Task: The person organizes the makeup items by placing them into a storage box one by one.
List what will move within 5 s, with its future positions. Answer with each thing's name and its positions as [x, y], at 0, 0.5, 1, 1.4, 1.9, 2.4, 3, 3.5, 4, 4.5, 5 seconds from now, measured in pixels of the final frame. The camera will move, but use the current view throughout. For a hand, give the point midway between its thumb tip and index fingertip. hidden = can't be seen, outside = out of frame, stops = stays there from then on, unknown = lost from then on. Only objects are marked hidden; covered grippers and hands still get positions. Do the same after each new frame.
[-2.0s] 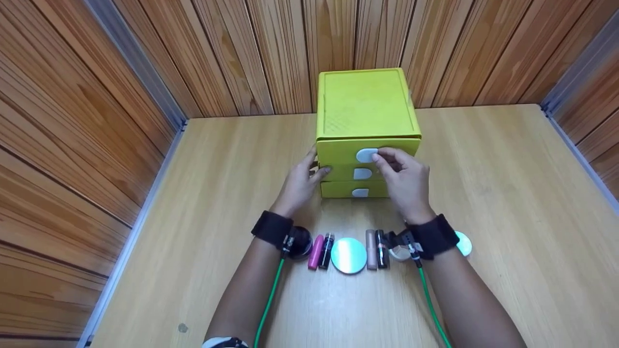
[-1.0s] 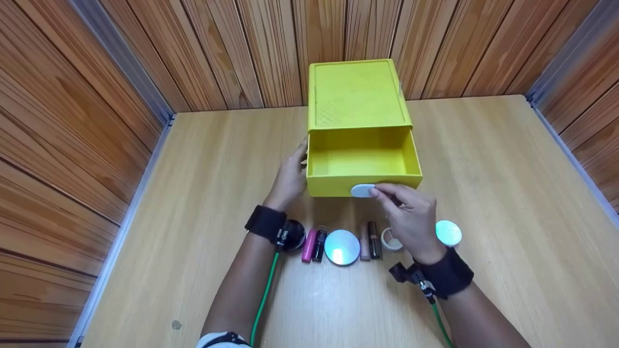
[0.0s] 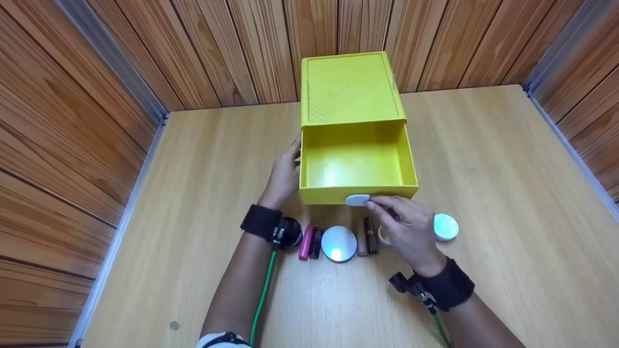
small white jar with shiny silver lid: [444, 227] [444, 227] [444, 227] [442, 225] [443, 224] [448, 210] [454, 184] [427, 157] [373, 151] [328, 161] [320, 166]
right hand: [375, 205] [435, 208] [443, 217] [442, 224] [443, 222] [444, 208] [452, 183] [423, 159] [367, 151] [320, 162] [313, 165]

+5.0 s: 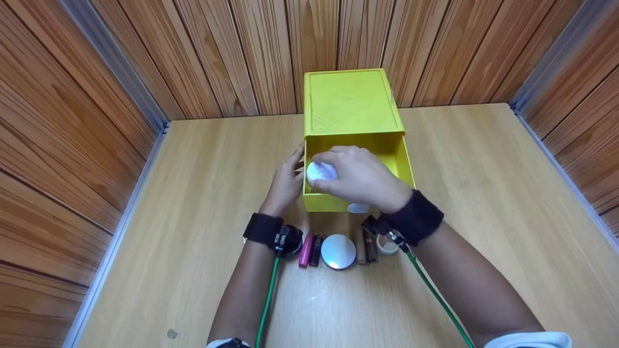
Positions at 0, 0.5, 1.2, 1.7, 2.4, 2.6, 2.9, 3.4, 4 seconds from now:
small white jar with shiny silver lid: [322, 174] [320, 181] [320, 185] stops
right hand: [316, 173] [313, 182] [313, 185] [322, 177] [391, 187] [414, 192] [428, 205] [403, 232] [390, 245]

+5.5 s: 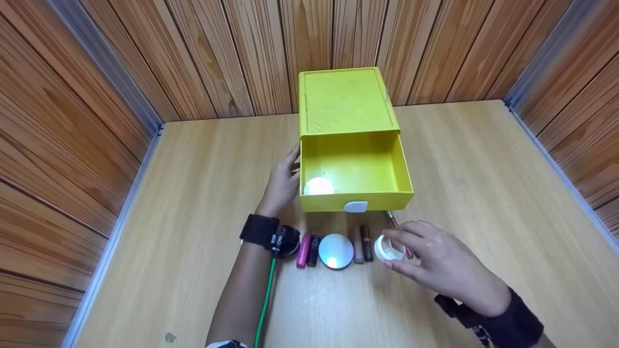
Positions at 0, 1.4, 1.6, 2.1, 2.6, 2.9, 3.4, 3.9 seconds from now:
round white concealer palette pot: [389, 249] [363, 168] [357, 172] [352, 177] [351, 185] stops
right hand: [389, 250] [357, 168] [352, 172] [345, 180] [346, 190] [346, 190] [344, 187] [367, 154]

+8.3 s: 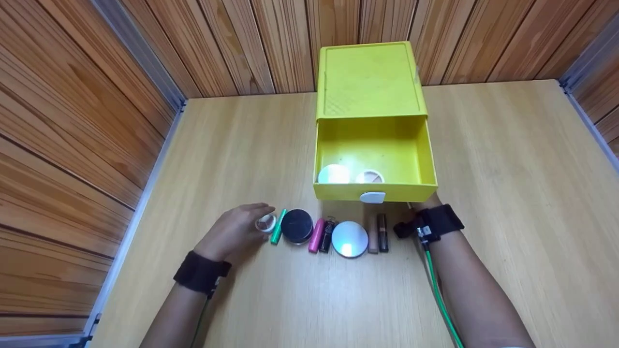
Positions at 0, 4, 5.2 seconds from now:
round white concealer palette pot: [265, 222] [417, 155] [412, 174]
left hand: [276, 224] [430, 160] [434, 179]
right hand: [405, 178] [407, 157] [407, 157]

